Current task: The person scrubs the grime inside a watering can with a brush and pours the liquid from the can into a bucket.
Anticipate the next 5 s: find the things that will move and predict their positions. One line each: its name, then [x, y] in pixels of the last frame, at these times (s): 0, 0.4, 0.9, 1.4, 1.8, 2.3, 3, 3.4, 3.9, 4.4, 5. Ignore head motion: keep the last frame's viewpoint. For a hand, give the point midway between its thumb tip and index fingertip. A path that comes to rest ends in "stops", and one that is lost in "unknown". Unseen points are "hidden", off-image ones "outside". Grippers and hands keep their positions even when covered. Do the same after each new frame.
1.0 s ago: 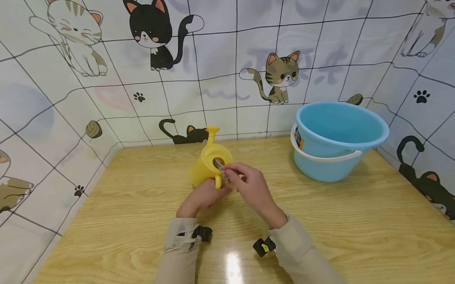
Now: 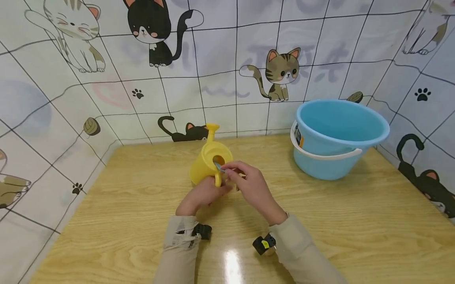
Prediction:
small blue brush: [220, 168] [222, 167] [225, 167] [225, 166] [224, 166] [226, 166] stops
right hand: [227, 170] [230, 168] [234, 166] [235, 173] [233, 173] [236, 171] [243, 166] [240, 167] [244, 167] [245, 168] [238, 169]

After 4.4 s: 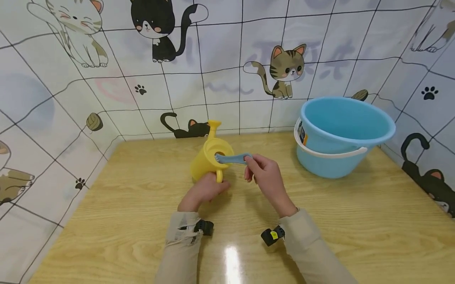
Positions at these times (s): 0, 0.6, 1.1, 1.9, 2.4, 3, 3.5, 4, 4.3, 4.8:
small blue brush: [233, 159] [231, 161] [232, 159] [228, 165] [228, 163] [226, 161] [225, 162] [224, 162] [224, 161] [226, 166]
right hand: [249, 165] [242, 167] [243, 161] [236, 168] [235, 169] [232, 167] [231, 168] [228, 169] [226, 172] [232, 170]

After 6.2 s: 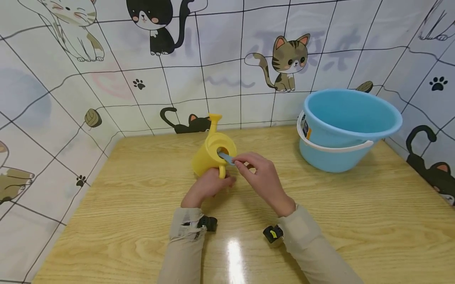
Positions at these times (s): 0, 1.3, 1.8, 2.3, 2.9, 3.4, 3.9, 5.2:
small blue brush: [227, 159] [236, 154] [235, 156] [236, 154] [232, 154] [232, 157] [231, 157] [235, 158]
right hand: [237, 163] [250, 160] [242, 164] [250, 160] [245, 164] [242, 167] [244, 166] [244, 161]

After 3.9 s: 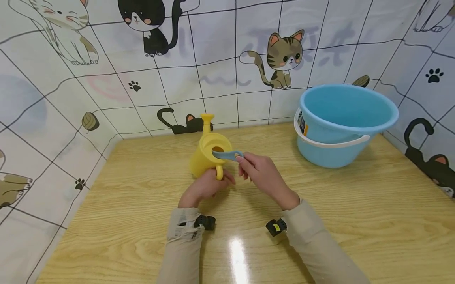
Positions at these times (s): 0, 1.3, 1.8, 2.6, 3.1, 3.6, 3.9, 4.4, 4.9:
right hand: [241, 165] [240, 159] [236, 163] [239, 158] [249, 150] [234, 160] [234, 160] [241, 165] [247, 153]

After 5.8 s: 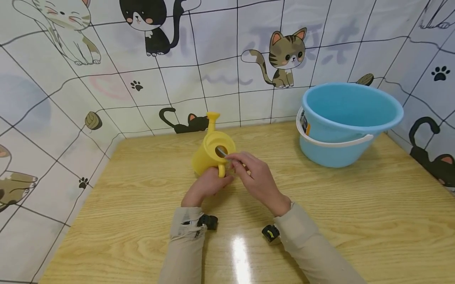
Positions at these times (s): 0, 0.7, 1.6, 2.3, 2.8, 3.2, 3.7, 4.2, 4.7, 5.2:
small blue brush: [224, 155] [224, 156] [224, 157] [227, 156] [229, 157] [227, 157] [230, 154] [232, 155] [230, 156] [237, 152]
right hand: [232, 161] [232, 164] [235, 164] [241, 162] [241, 161] [236, 163] [243, 157] [240, 154] [240, 155] [254, 147]

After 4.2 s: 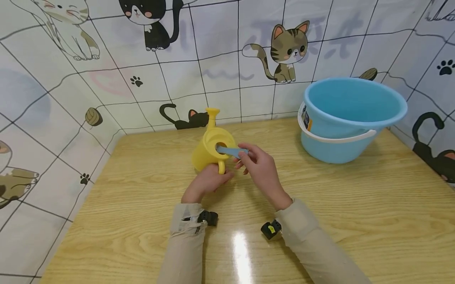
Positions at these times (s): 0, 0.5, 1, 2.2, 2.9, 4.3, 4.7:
right hand: [241, 150] [241, 151] [255, 143] [245, 149] [239, 158] [235, 166] [241, 160]

